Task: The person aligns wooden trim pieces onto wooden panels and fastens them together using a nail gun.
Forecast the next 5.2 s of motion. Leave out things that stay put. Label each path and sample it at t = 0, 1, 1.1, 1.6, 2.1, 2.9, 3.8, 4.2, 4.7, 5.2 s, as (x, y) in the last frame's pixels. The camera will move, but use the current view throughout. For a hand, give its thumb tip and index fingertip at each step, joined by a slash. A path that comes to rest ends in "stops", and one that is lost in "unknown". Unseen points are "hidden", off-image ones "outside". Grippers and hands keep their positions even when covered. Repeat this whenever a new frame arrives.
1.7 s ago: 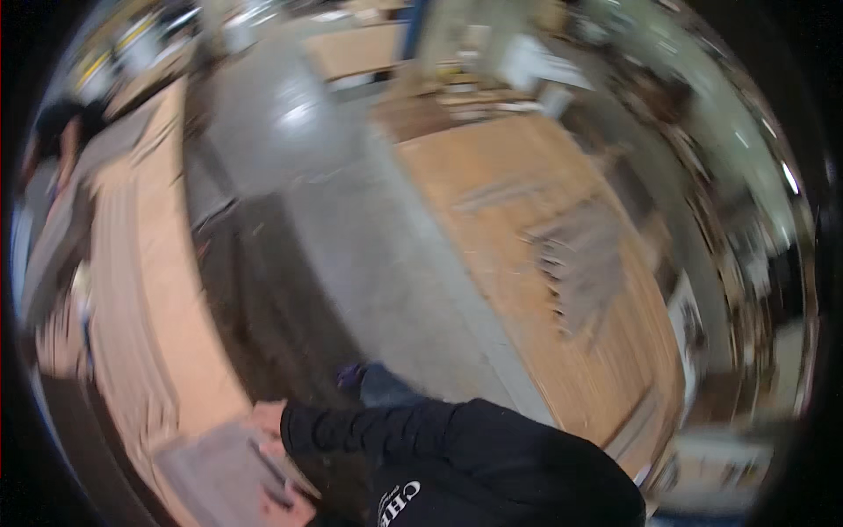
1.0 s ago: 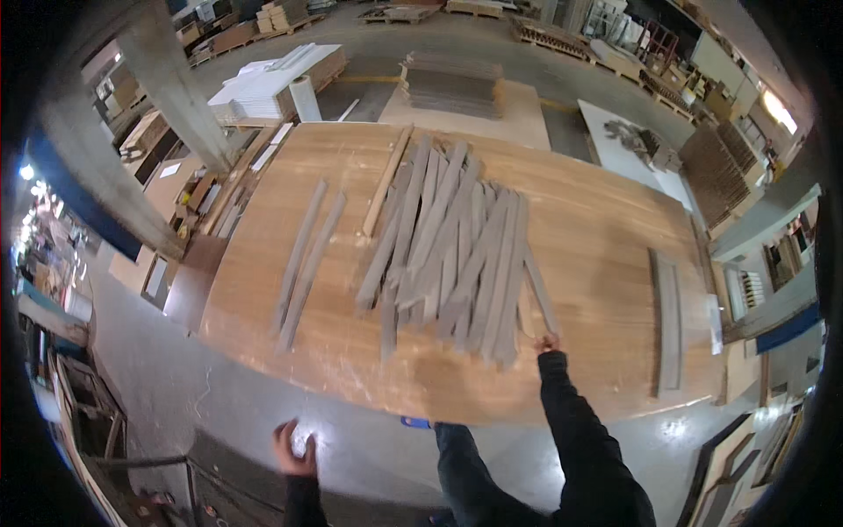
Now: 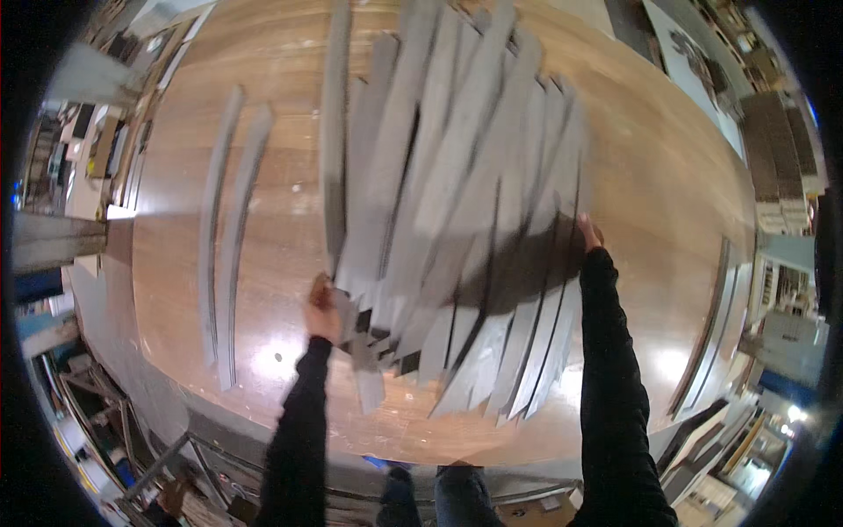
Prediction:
pile of long grey trim strips: (454, 221) (286, 260) (273, 265) (207, 299) (227, 302) (207, 386) (208, 494) stops
left hand: (320, 285)/(326, 273) (270, 379)/(269, 368) (252, 380)/(251, 370) (201, 377)/(200, 368) (322, 507)/(323, 504) outside outside outside outside outside
right hand: (583, 214)/(574, 216) (387, 279)/(434, 249) (366, 294)/(409, 263) (283, 333)/(318, 290) (347, 249)/(322, 237) (328, 394)/(290, 380) outside outside outside outside

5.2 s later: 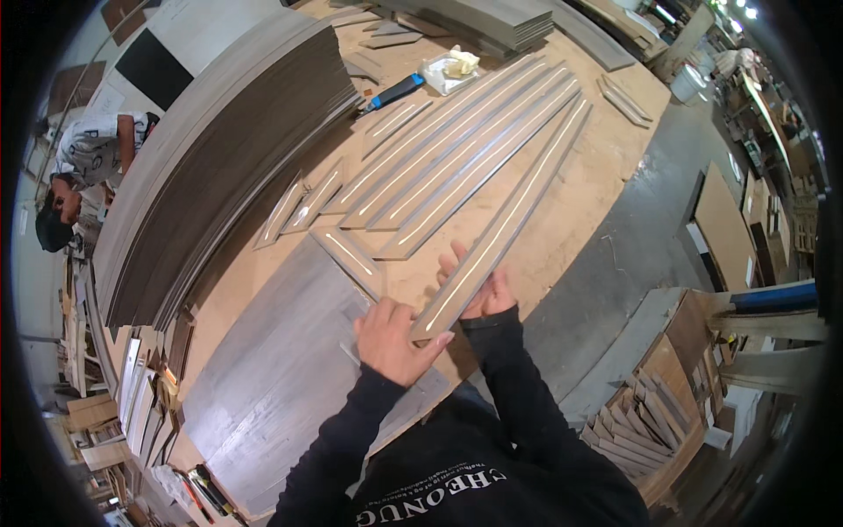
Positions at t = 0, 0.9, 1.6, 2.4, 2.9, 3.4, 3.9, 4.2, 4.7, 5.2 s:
long mitred grey trim strip: (514, 211) (260, 425) (283, 380) (288, 379) (279, 386) stops
short mitred grey trim piece: (314, 200) (314, 200) (314, 200) (314, 200) (314, 200) (319, 194) (286, 403) (250, 507) (226, 511) (240, 500)
short mitred grey trim piece: (406, 367) (406, 367) (373, 348) (368, 349) (365, 360) (374, 356) (386, 357) stops
left hand: (442, 338)/(413, 321) (282, 436)/(263, 410) (282, 406)/(265, 383) (296, 402)/(281, 375) (298, 267)/(284, 241) (310, 218)/(303, 185) (299, 447)/(275, 415) (253, 526)/(279, 498) (245, 521)/(232, 512) (234, 514)/(213, 508)
right hand: (508, 265)/(465, 250) (325, 412)/(287, 391) (375, 350)/(379, 324) (371, 353)/(376, 328) (368, 357)/(374, 331) (371, 363)/(373, 330) (303, 423)/(284, 374) (245, 499)/(232, 483) (240, 485)/(236, 472) (263, 520)/(255, 504)

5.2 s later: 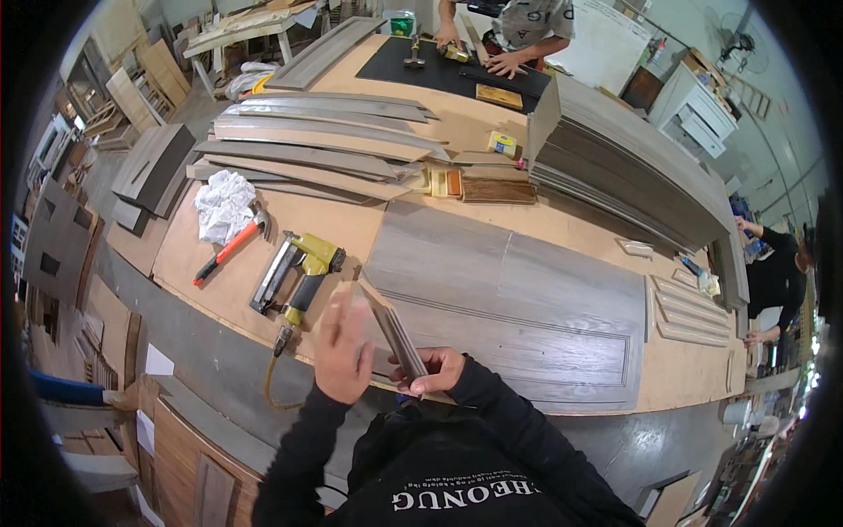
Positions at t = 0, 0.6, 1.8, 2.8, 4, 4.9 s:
long mitred grey trim strip: (511, 302) (511, 302) (511, 302) (467, 302) (434, 332) (419, 333)
short mitred grey trim piece: (402, 345) (349, 300) (333, 303) (371, 424) (369, 402) (367, 403)
grey wooden panel: (503, 349) (503, 349) (559, 370) (513, 361) (411, 424) (410, 415)
short mitred grey trim piece: (634, 366) (634, 366) (629, 372) (606, 258) (490, 421) (465, 425)
left hand: (379, 350)/(379, 320) (354, 324)/(332, 302) (330, 304)/(322, 297) (364, 432)/(351, 417) (401, 430)/(390, 414) (407, 431)/(381, 411)
right hand: (411, 390)/(393, 363) (439, 310)/(450, 280) (598, 338)/(618, 334) (578, 251)/(587, 229) (420, 419)/(402, 408) (418, 421)/(397, 414)

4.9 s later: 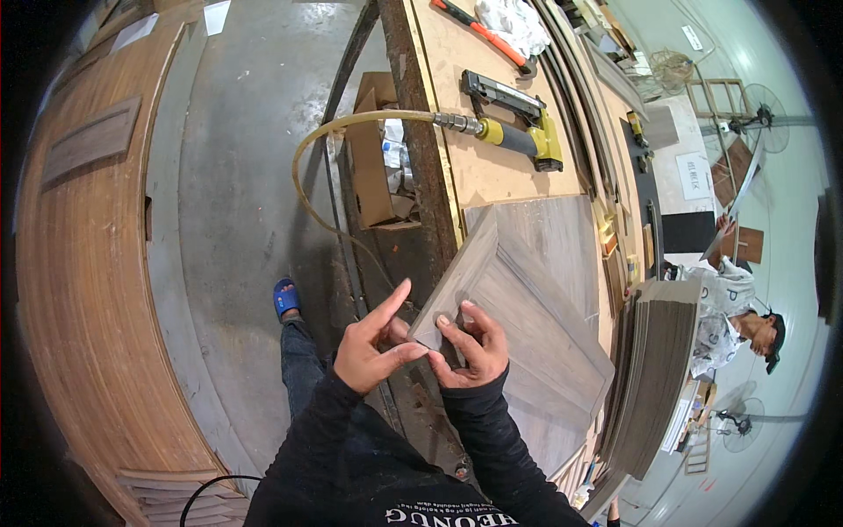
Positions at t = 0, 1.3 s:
left hand: (421, 347)/(413, 297) (412, 340)/(409, 320)

